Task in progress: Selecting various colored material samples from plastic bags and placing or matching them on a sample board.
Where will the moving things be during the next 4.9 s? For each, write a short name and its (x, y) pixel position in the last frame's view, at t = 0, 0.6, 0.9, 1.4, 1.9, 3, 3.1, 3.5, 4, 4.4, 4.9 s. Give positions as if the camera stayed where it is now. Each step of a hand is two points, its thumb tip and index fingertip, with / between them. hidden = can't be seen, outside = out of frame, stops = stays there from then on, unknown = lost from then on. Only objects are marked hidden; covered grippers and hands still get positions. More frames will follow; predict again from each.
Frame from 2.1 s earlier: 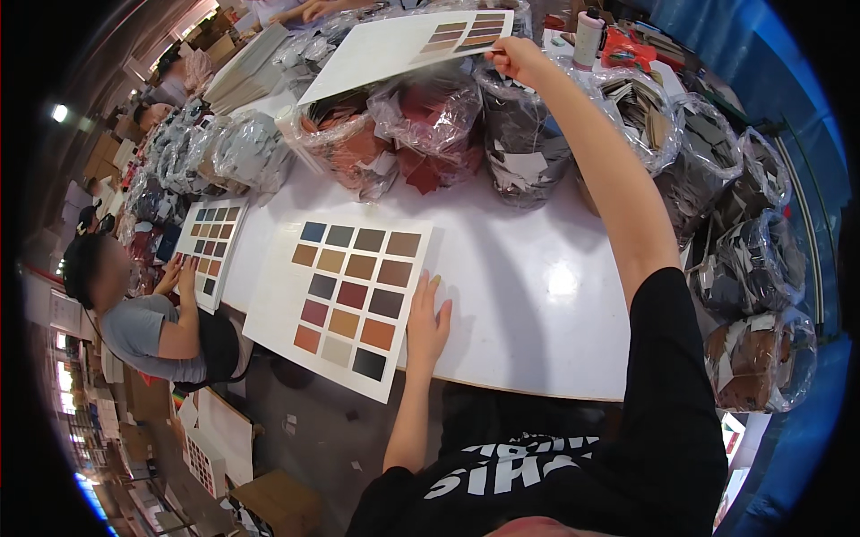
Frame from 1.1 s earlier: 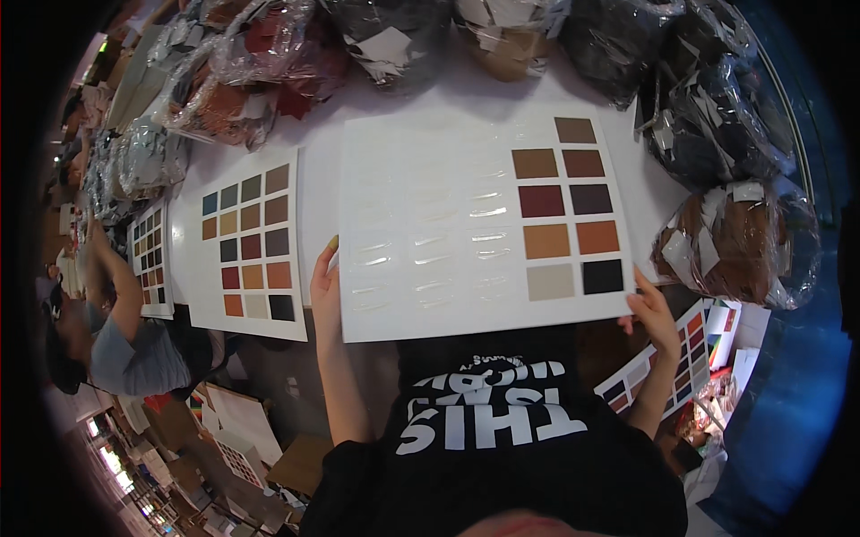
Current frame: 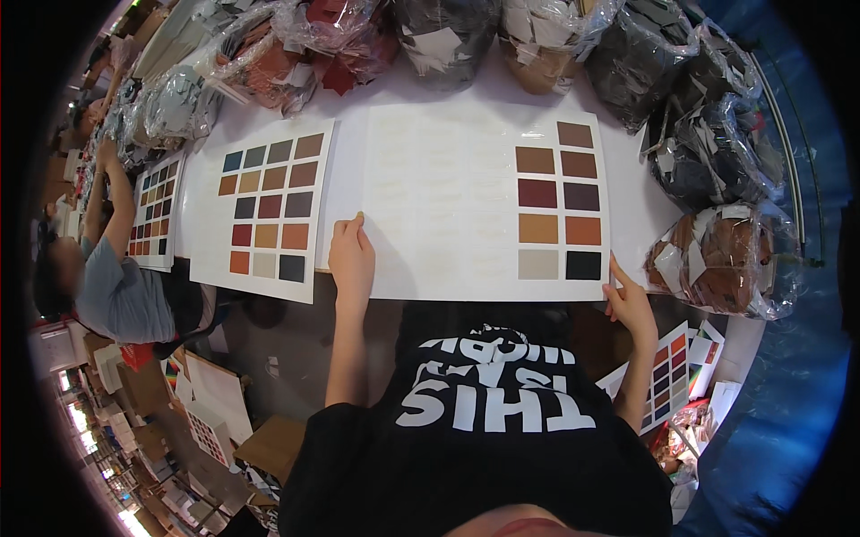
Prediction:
burnt orange swatch: hidden hidden hidden hidden (320, 173) (484, 267) (477, 266) (473, 253) (472, 270) (473, 264) (483, 252)
dark red swatch: hidden hidden hidden hidden (332, 1) (484, 234) (481, 233) (496, 230) (488, 221) stops
left hand: (359, 226)/(360, 216) (335, 197)/(334, 186) (235, 57)/(236, 48) (230, 40)/(223, 38) (311, 185)/(317, 174) (465, 262)/(473, 258) (463, 259)/(468, 258) (452, 261)/(458, 250) (463, 268)/(464, 256) (461, 261)/(468, 244) (456, 260)/(457, 255)
right hand: (608, 288)/(611, 252) (609, 251)/(612, 225) (498, 134)/(485, 111) (347, 17)/(337, 13) (335, 28)/(336, 30) (497, 247)/(506, 241) (495, 253)/(498, 245) (514, 236)/(518, 241) (507, 235)/(512, 242) (505, 235)/(510, 243) (504, 260)/(516, 257)

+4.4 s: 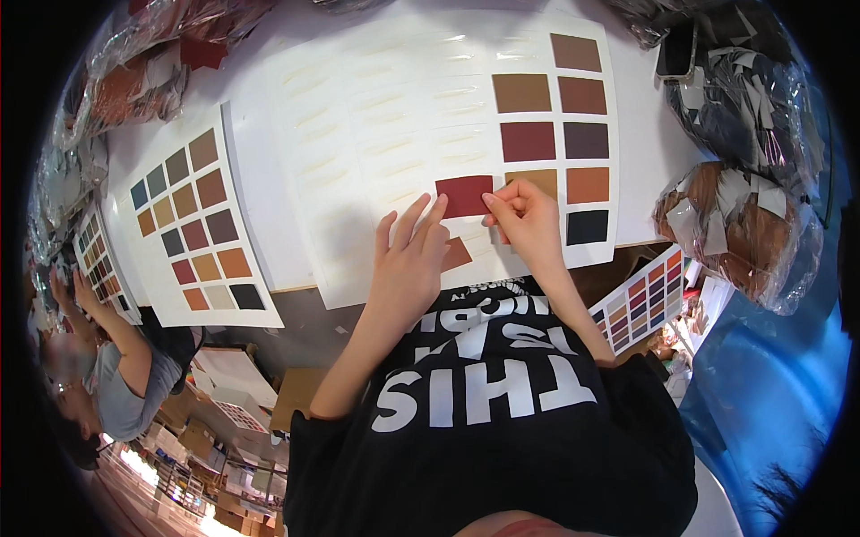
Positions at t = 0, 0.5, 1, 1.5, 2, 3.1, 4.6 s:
burnt orange swatch: (454, 254) (464, 243) (476, 242) stops
left hand: (438, 245)/(442, 222) (432, 256)/(431, 252) (426, 279)/(426, 261) (442, 276)/(446, 249) (444, 276)/(451, 246) unknown
right hand: (487, 196)/(495, 204) (491, 242)/(505, 231) (499, 245)/(508, 252) (491, 237)/(500, 245) (488, 241)/(499, 249) (516, 110)/(533, 111) (555, 120)/(556, 72)

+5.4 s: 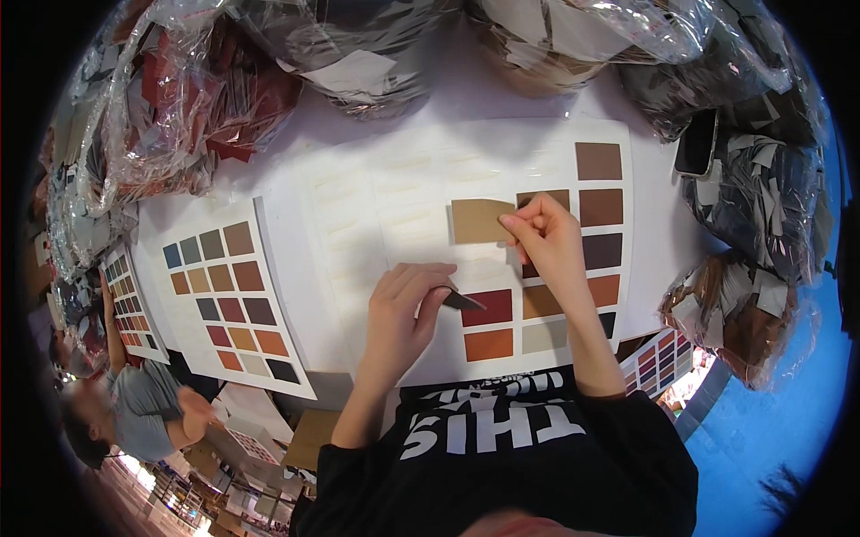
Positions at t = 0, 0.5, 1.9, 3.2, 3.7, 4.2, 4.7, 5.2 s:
charcoal swatch: (462, 301) (462, 286) (473, 297) (480, 258) (491, 266) stops
left hand: (447, 291)/(446, 287) (450, 269)/(446, 274) (439, 299)/(441, 291) (491, 306)/(493, 271) (504, 250)/(504, 214) (745, 39)/(745, 33) outside outside
right hand: (507, 220)/(519, 228) (501, 215)/(511, 223) (496, 285)/(509, 289) (524, 255)/(548, 269) (541, 279)/(562, 289) (755, 324)/(767, 330) (798, 89)/(794, 74) (788, 82)/(787, 74)

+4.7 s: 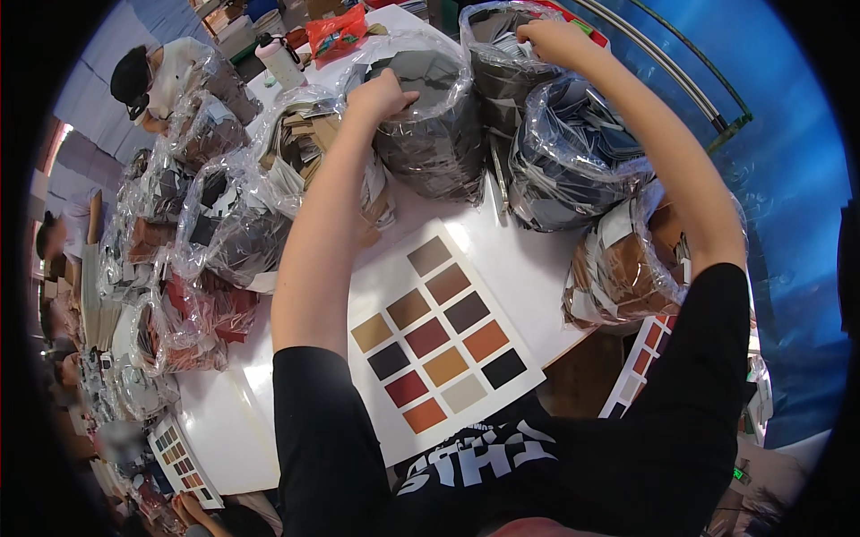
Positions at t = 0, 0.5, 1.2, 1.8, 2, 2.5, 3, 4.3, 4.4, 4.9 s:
slate gray swatch: (410, 78) (408, 70) (363, 111) (374, 343) (384, 332) (379, 327) (379, 316) (345, 318) (345, 306) (342, 303)
dark olive-gray swatch: hidden hidden hidden (411, 280) (390, 304) (388, 309) (388, 282) stops
left hand: (415, 95)/(391, 83) (409, 92)/(389, 78) (354, 112)/(357, 96) (373, 344)/(375, 336) (388, 334)/(393, 328) (386, 339)/(385, 332) (387, 328)/(382, 324) (351, 346)/(346, 327) (343, 346)/(332, 326) (358, 343)/(349, 321)
right hand: (537, 44)/(525, 36) (533, 49)/(527, 43) outside (417, 266)/(419, 263) (402, 295)/(408, 288) (403, 307)/(410, 306) (412, 276)/(418, 278) (377, 317)/(386, 317) (375, 305)/(384, 307) (374, 301)/(383, 304)

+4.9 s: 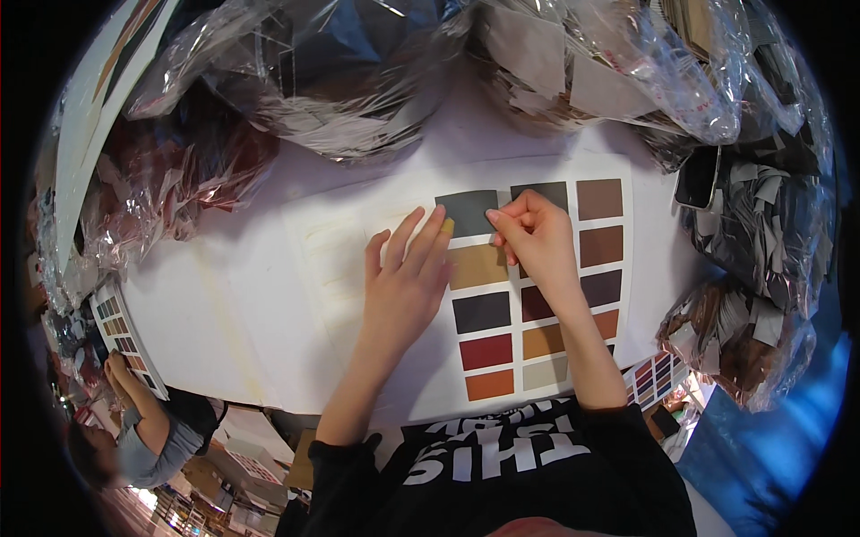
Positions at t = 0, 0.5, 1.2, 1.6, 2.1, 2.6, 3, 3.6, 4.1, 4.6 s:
dark blue swatch: hidden hidden hidden (821, 233) (670, 337) (380, 374) (400, 374) (409, 374) (393, 394) (396, 344)
caramel brown swatch: hidden hidden hidden hidden (772, 321) (790, 347) (799, 336) (791, 331) (411, 268) (406, 275)
left hand: (441, 264)/(444, 229) (468, 256)/(468, 212) (797, 249)/(812, 238) (818, 220)/(817, 205) (620, 326)/(630, 305) (361, 358)/(362, 355) (380, 360)/(379, 353) (389, 357)/(389, 354) (380, 363)/(377, 367) (388, 324)/(382, 325)
right hand: (492, 214)/(503, 224) (517, 230)/(545, 245) (641, 389)/(649, 392) (769, 395)/(776, 395) (758, 338)/(762, 326) (801, 360)/(809, 356) (808, 351)/(813, 346) (792, 369)/(803, 354) (437, 264)/(451, 271) (433, 269)/(446, 276)

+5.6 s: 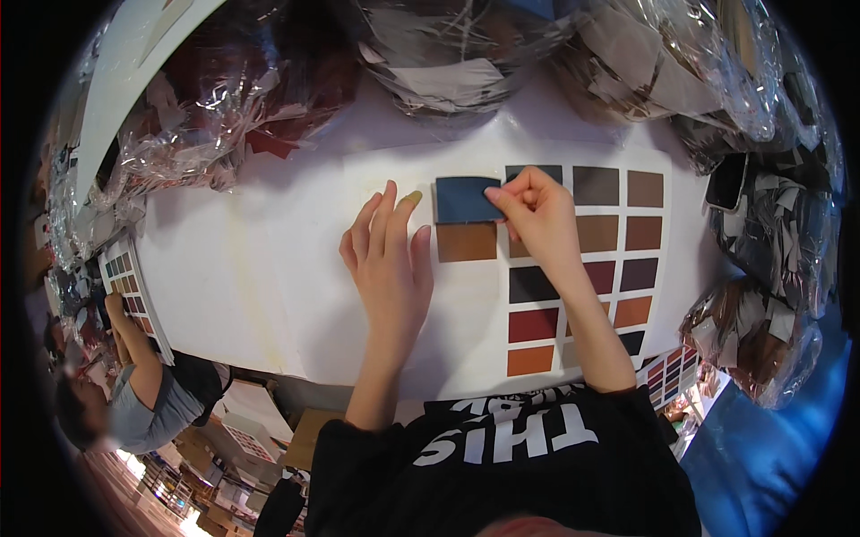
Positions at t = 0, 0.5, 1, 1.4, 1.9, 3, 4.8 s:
white sample board with color swatches: (517, 273) (517, 273) (517, 273) (517, 273) (509, 252) (242, 290) (242, 290)
white sample board with color swatches: (124, 67) (124, 67) (124, 67) (124, 67) (124, 67) (85, 97) (544, 353)
dark blue swatch: (468, 199) (465, 199) (455, 202) (454, 193) (190, 229) stops
left hand: (420, 232)/(414, 201) (424, 232)/(429, 194) (429, 236)/(435, 199) (465, 243)/(462, 191) (514, 298)/(515, 241) (359, 355)/(364, 314) (130, 88)/(130, 79)
right hand: (487, 193)/(504, 203) (482, 184)/(496, 195) (480, 185)/(493, 196) (501, 189)/(525, 188) (648, 260)/(651, 244) (742, 9)/outside (472, 246)/(447, 220)

